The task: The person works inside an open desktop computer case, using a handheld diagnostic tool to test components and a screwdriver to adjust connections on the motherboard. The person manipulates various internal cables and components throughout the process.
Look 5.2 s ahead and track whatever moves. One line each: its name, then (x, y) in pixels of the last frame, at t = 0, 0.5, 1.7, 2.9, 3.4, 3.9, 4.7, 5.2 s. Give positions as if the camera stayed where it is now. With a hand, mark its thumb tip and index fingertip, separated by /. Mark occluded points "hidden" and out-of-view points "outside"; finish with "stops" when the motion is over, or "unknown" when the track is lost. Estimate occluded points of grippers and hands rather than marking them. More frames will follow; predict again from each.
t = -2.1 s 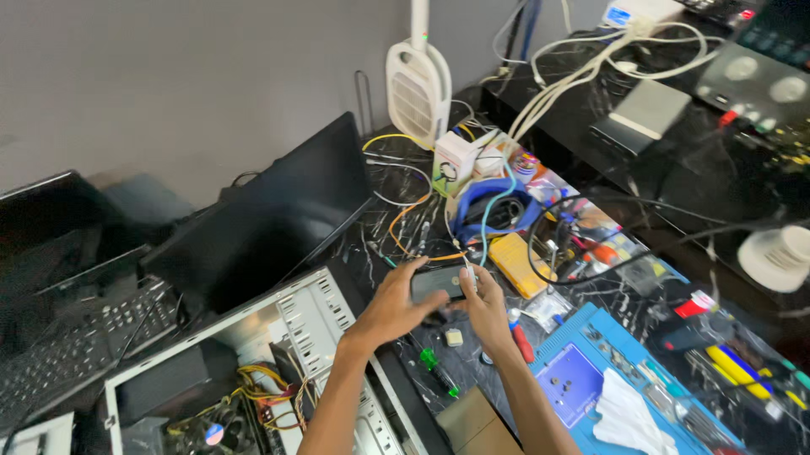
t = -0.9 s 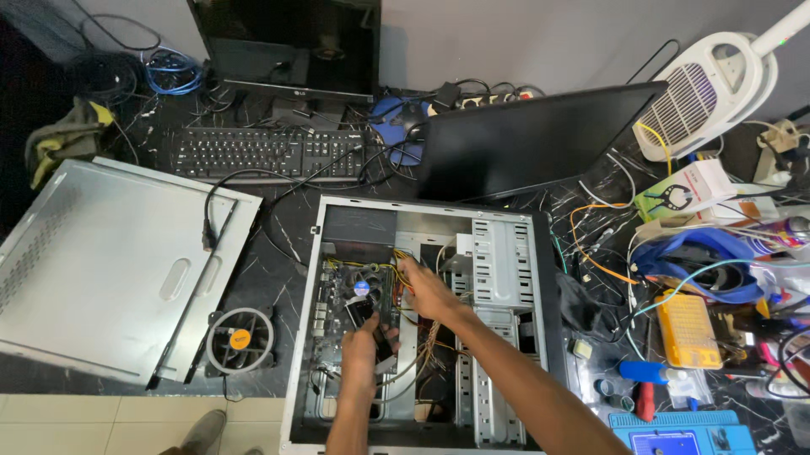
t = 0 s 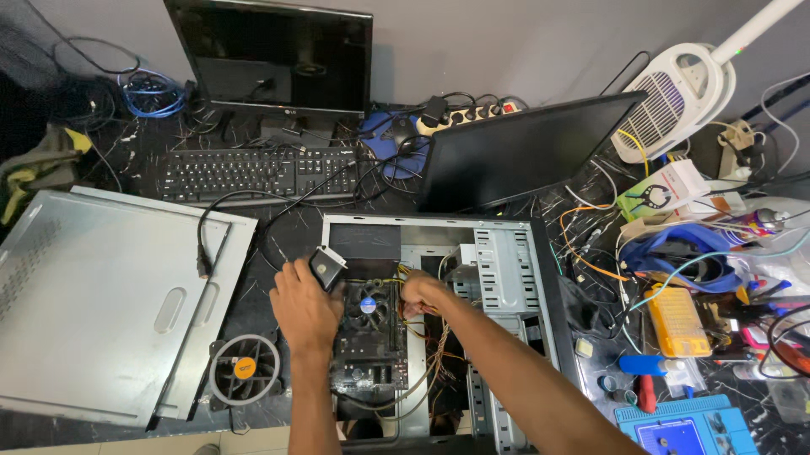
black power supply tester: (325, 268) (326, 262) (327, 259) (320, 266) (317, 265) (318, 263) (331, 263) (356, 301)
yellow and black CPU power cable: (370, 281) (370, 281) (370, 281) (388, 276) (387, 277) (382, 277) (372, 280) (372, 280)
left hand: (340, 292)/(305, 265) (333, 295)/(308, 262) (331, 286)/(307, 258) (337, 284)/(306, 266) (327, 289)/(303, 266) (326, 287)/(303, 265) (339, 283)/(308, 256) (363, 283)/(386, 290)
right hand: (407, 295)/(406, 308) (401, 298)/(415, 291) (405, 293)/(415, 295) (356, 291)/(356, 292) (349, 281)/(349, 284) (342, 285)/(345, 288) (391, 284)/(403, 294) (428, 318)/(424, 305)

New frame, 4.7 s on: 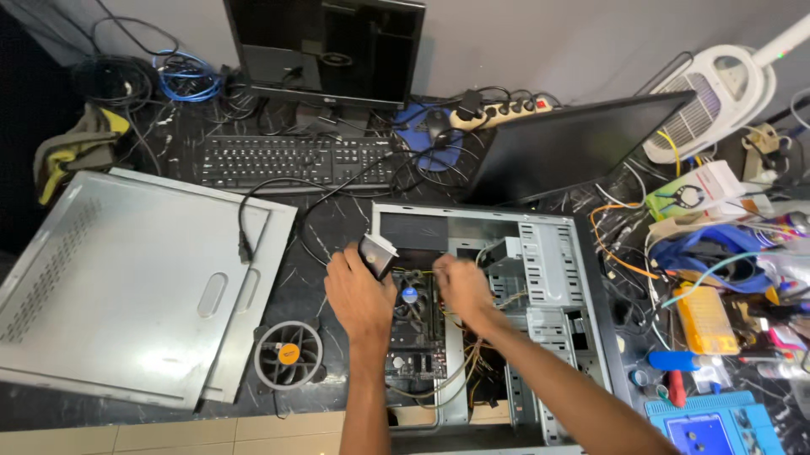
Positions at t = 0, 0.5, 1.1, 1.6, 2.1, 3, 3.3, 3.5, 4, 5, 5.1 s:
black power supply tester: (376, 257) (405, 295) (426, 300) (421, 304) (428, 302) (421, 305) stops
multicolored 24-pin power cable: (440, 281) (459, 281) (489, 289) (494, 295) (489, 302) (483, 302) (483, 302) (495, 303) stops
left hand: (383, 277)/(354, 249) (413, 277)/(432, 284) (399, 279)/(428, 272) (394, 282)/(415, 288) (436, 271)/(426, 299) (431, 277)/(413, 297) (432, 277)/(418, 296) (435, 278)/(422, 301) (427, 284)/(413, 312) (427, 278)/(418, 304) (426, 279)/(419, 302)
right hand: (430, 278)/(441, 289) (464, 313)/(460, 300) (491, 311)/(479, 297) (482, 302)/(476, 304) (474, 316)/(472, 306) (470, 315)/(466, 310) (475, 311)/(468, 308) (485, 305)/(468, 291) (477, 310)/(464, 296) (477, 316)/(472, 311) (478, 320)/(474, 314)

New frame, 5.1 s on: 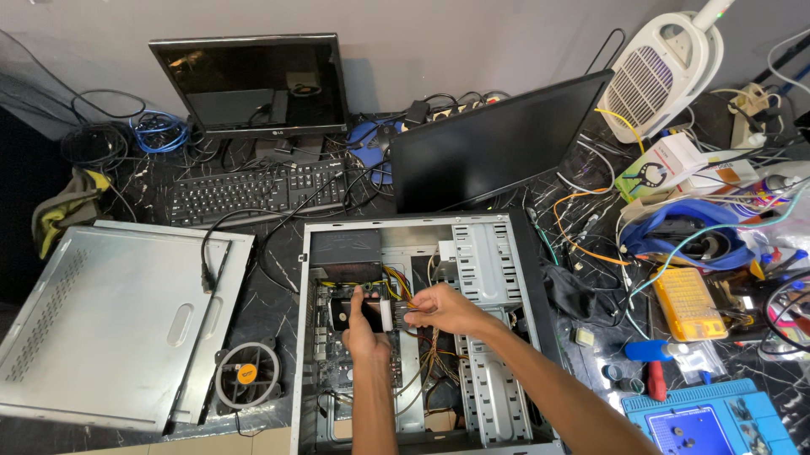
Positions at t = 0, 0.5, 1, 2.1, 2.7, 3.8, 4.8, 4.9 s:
black power supply tester: (362, 315) (363, 315) (363, 314) (366, 315) (365, 313) (365, 316) (404, 304) (405, 305)
multicolored 24-pin power cable: (409, 303) (409, 304) (409, 304) (410, 307) (405, 316) (407, 323) (417, 326) (419, 326)
left hand: (358, 286)/(360, 310) (361, 288)/(362, 311) (363, 287)/(359, 315) (376, 288)/(364, 315) (368, 297)/(367, 305) (361, 301)/(330, 319) (338, 301)/(332, 300) (344, 291)/(336, 296)
right hand: (406, 322)/(407, 316) (399, 317)/(403, 318) (400, 319)/(404, 319) (404, 317)/(406, 320) (406, 340)/(415, 350) (401, 322)/(416, 342) (396, 326)/(402, 326) (395, 325)/(403, 326)

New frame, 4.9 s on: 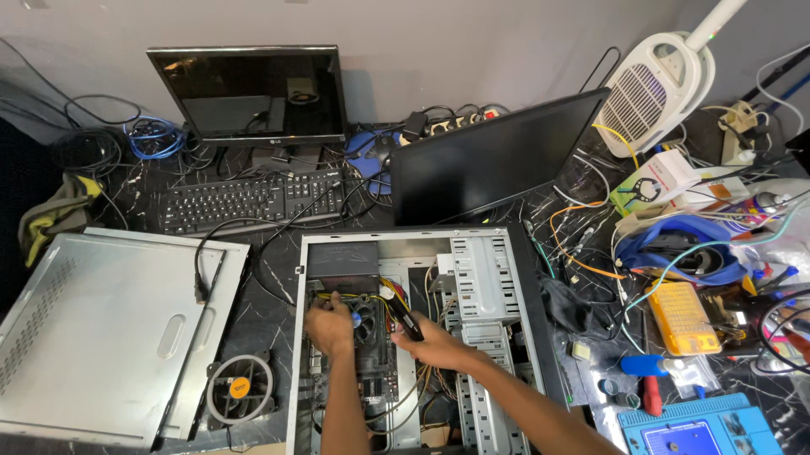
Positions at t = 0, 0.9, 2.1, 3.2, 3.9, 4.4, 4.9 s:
black power supply tester: (404, 316) (381, 324) (386, 322) (387, 321) (389, 322) (392, 319) (379, 317)
multicolored 24-pin power cable: (418, 337) (428, 321) (437, 319) (437, 313) (439, 313) (441, 311) (431, 302)
left hand: (341, 300)/(332, 305) (350, 305)/(355, 293) (356, 302)/(352, 296) (356, 304)/(351, 299) (365, 303)/(356, 300) (365, 289)/(363, 293) (347, 311)/(347, 305)
right hand: (394, 337)/(402, 337) (368, 356)/(390, 321) (371, 352)/(393, 320) (375, 352)/(394, 324) (379, 347)/(397, 319) (381, 340)/(391, 311) (383, 341)/(395, 304)

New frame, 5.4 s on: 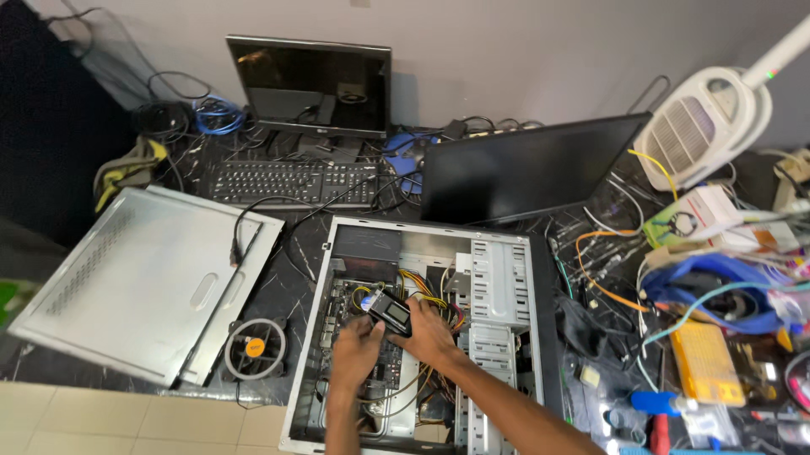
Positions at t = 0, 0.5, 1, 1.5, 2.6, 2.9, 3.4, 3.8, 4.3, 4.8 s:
black power supply tester: (390, 312) (382, 303) (355, 280) (355, 280) (355, 280) (355, 280) (396, 313) stops
yellow and black CPU power cable: (359, 296) (402, 297) stops
left hand: (384, 324)/(371, 318) (297, 280)/(292, 288) (322, 276)/(321, 273) (331, 254)/(327, 254) (347, 258)/(340, 264) (348, 255)/(341, 262) (296, 260)/(288, 256) (372, 308)/(370, 289) (374, 333)/(378, 290) (378, 331)/(380, 291)
right hand: (387, 337)/(407, 304) (388, 309)/(400, 292) (350, 260)/(354, 254) (318, 238)/(331, 220) (320, 245)/(334, 223) (318, 242)/(333, 220) (413, 337)/(424, 302) (406, 348)/(421, 310) (403, 349)/(413, 309) (408, 347)/(415, 308)

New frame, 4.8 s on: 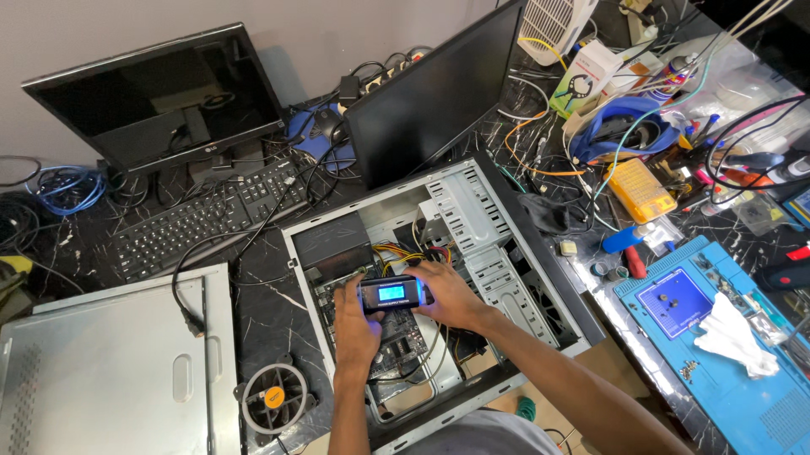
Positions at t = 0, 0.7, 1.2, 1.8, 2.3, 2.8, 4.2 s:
left hand: (380, 314)/(362, 277) (378, 316)/(361, 278) (378, 314)/(361, 277) (380, 314)/(363, 278) (381, 313)/(364, 277) (381, 312)/(363, 276) (290, 269)/(300, 279)
right hand: (415, 312)/(402, 274) (415, 313)/(402, 274) (415, 312)/(402, 273) (414, 312)/(402, 273) (414, 312)/(403, 272) (414, 312)/(402, 273) (271, 279)/(292, 239)

